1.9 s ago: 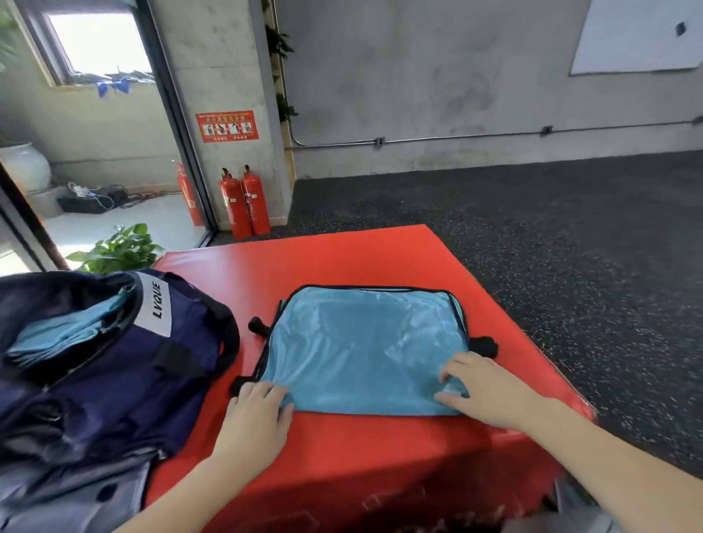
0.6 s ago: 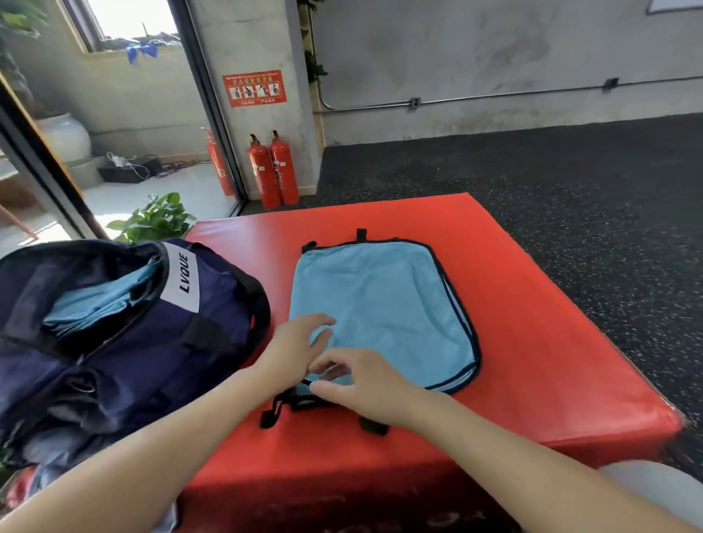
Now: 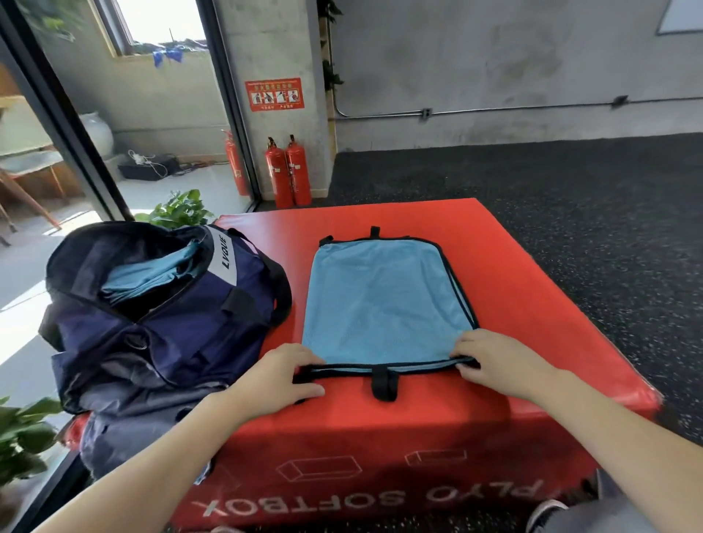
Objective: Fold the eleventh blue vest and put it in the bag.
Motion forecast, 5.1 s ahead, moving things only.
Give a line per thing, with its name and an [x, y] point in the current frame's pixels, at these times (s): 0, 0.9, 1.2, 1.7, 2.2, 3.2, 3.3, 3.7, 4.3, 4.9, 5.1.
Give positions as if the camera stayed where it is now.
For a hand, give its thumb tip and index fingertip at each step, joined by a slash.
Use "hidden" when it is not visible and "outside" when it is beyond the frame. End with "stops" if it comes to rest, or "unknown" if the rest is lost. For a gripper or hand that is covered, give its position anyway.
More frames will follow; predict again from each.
light blue vest with black trim: [384, 308] [406, 345] [400, 333] [395, 329] [383, 325] [396, 347] [391, 352] [391, 345] [391, 350] [399, 354] [402, 351]
left hand: [324, 389]/[324, 363] [331, 329]/[326, 326] [329, 295]/[328, 293] [327, 284]/[316, 280] [320, 287]/[316, 269] [371, 291]/[355, 285] [393, 292]/[375, 281] [404, 310]/[401, 292] [367, 445]/[362, 390] [353, 389]/[353, 395] [354, 350]/[353, 354]
right hand: [457, 368]/[454, 360] [478, 331]/[480, 336] [449, 296]/[449, 296] [433, 281]/[441, 273] [393, 319]/[396, 319] [418, 307]/[431, 310] [422, 325]/[439, 325] [439, 336]/[452, 335] [428, 431]/[419, 389] [455, 402]/[457, 405] [452, 363]/[453, 365]

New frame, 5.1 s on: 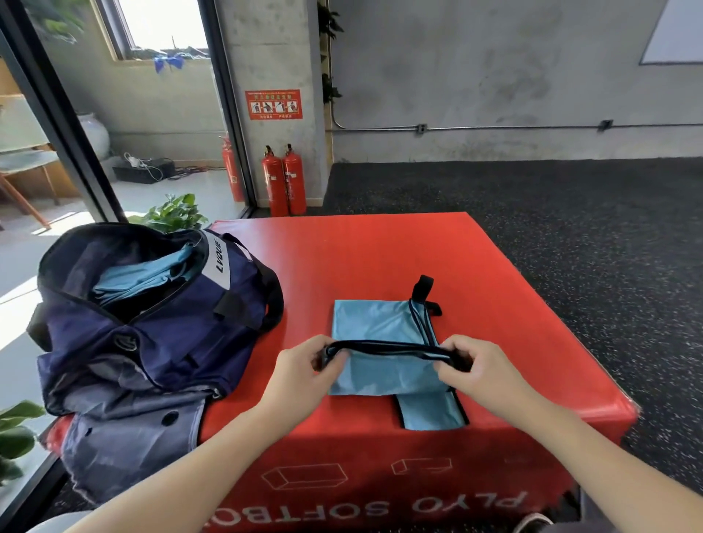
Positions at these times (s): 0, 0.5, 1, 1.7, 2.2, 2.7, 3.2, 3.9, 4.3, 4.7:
light blue vest with black trim: [390, 357] [388, 350] [391, 354] [391, 341] [396, 336] [385, 337] [379, 331] [381, 335] [383, 341] [388, 340]
left hand: [344, 355]/[343, 359] [339, 293]/[330, 308] [338, 318]/[340, 300] [425, 402]/[418, 402] [393, 315]/[394, 309] [358, 329]/[359, 330] [365, 343]/[348, 357] [372, 389]/[369, 354] [362, 335]/[355, 342] [363, 311]/[361, 312]
right hand: [438, 370]/[439, 372] [410, 299]/[409, 303] [407, 298]/[413, 295] [422, 372]/[426, 376] [420, 322]/[419, 322] [409, 323]/[417, 315] [396, 335]/[412, 341] [404, 372]/[407, 366] [417, 341]/[421, 343] [418, 314]/[418, 321]

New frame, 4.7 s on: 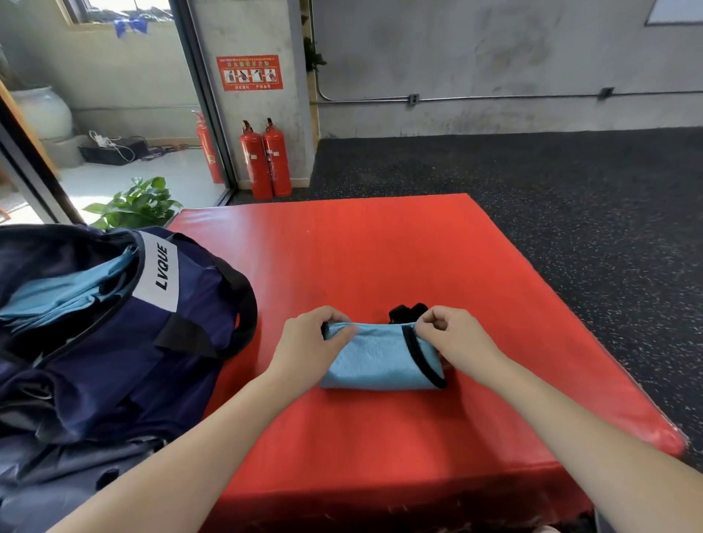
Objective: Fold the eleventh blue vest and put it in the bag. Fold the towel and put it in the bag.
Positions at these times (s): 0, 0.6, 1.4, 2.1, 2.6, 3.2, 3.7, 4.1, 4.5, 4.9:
light blue vest with black trim: [382, 355] [387, 361] [395, 386] [238, 304] [106, 261] [78, 276] stops
dark gray towel with plaid band: hidden hidden hidden hidden hidden hidden outside outside outside [609, 519]
left hand: [352, 327]/[350, 329] [375, 336]/[376, 346] [373, 365]/[385, 359] [152, 312]/[158, 289] [19, 276]/[20, 252] [118, 277]/[137, 262] [579, 396]/[576, 366] outside outside outside
right hand: [419, 328]/[420, 337] [418, 307]/[431, 330] [385, 374]/[390, 359] [263, 316]/[263, 302] [100, 263]/[119, 265] [212, 287]/[209, 283] [601, 412]/[587, 413] outside outside outside

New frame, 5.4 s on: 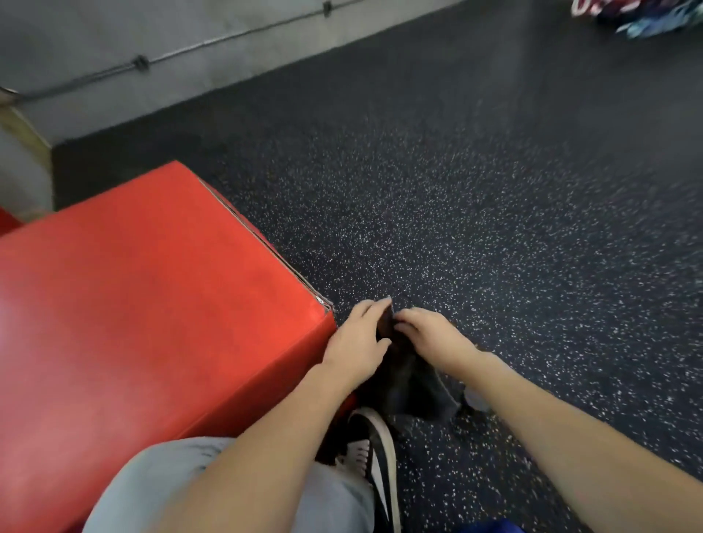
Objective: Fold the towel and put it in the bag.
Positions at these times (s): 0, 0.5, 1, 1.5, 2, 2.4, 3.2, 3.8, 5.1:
dark gray towel with plaid band: [409, 379] [379, 311] outside hidden outside [82, 328] [63, 355] [4, 388] outside
left hand: [386, 342]/[387, 300] [274, 90]/[283, 90] unknown
right hand: [400, 326]/[393, 324] [345, 123]/[340, 123] unknown

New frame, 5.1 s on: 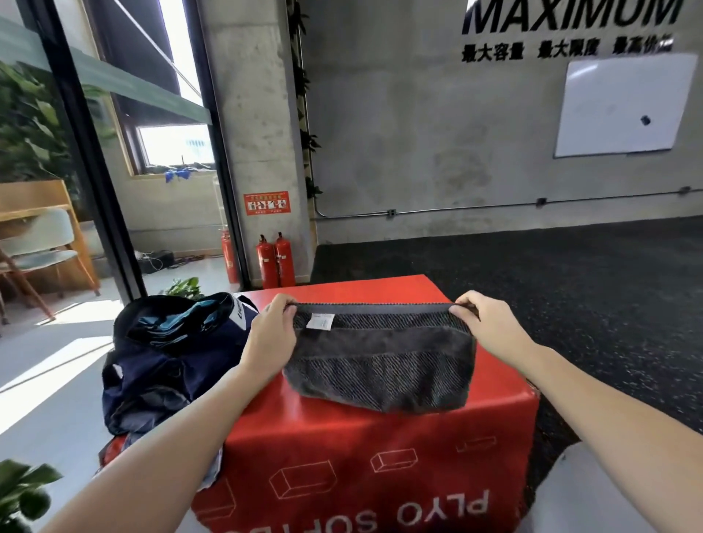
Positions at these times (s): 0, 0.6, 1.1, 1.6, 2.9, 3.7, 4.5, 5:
dark gray towel with plaid band: [381, 357] [370, 356] [371, 352] [371, 355] [369, 324] [373, 266] [367, 349] [368, 354]
left hand: [289, 307]/[295, 308] [318, 296]/[320, 298] [331, 310]/[325, 310] [328, 320]/[325, 316] [331, 287]/[324, 286] [306, 205]/[302, 205] [304, 339]/[315, 336] [301, 373]/[311, 368]
right hand: [454, 311]/[456, 314] [410, 300]/[411, 302] [401, 307]/[406, 306] [400, 316]/[404, 313] [405, 288]/[409, 286] [433, 200]/[438, 205] [424, 332]/[415, 327] [434, 366]/[426, 360]

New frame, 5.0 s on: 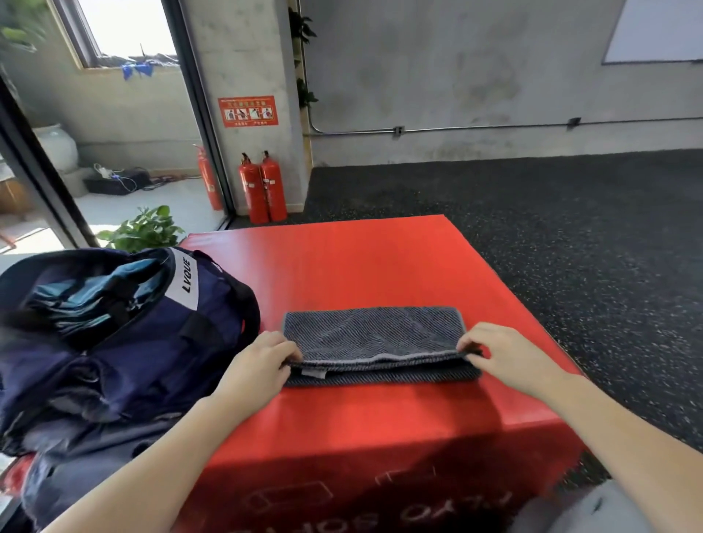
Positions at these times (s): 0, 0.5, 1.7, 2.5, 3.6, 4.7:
dark gray towel with plaid band: [377, 344] [377, 339] [353, 335] [356, 336] [387, 361] [204, 334]
left hand: [282, 370]/[296, 362] [292, 368]/[302, 354] [327, 398]/[335, 389] [356, 416]/[331, 389] [348, 331]/[338, 310] [157, 294]/[163, 297]
right hand: [469, 364]/[459, 356] [460, 377]/[453, 367] [384, 398]/[381, 375] [396, 374]/[395, 366] [400, 320]/[420, 323] [244, 313]/[242, 295]

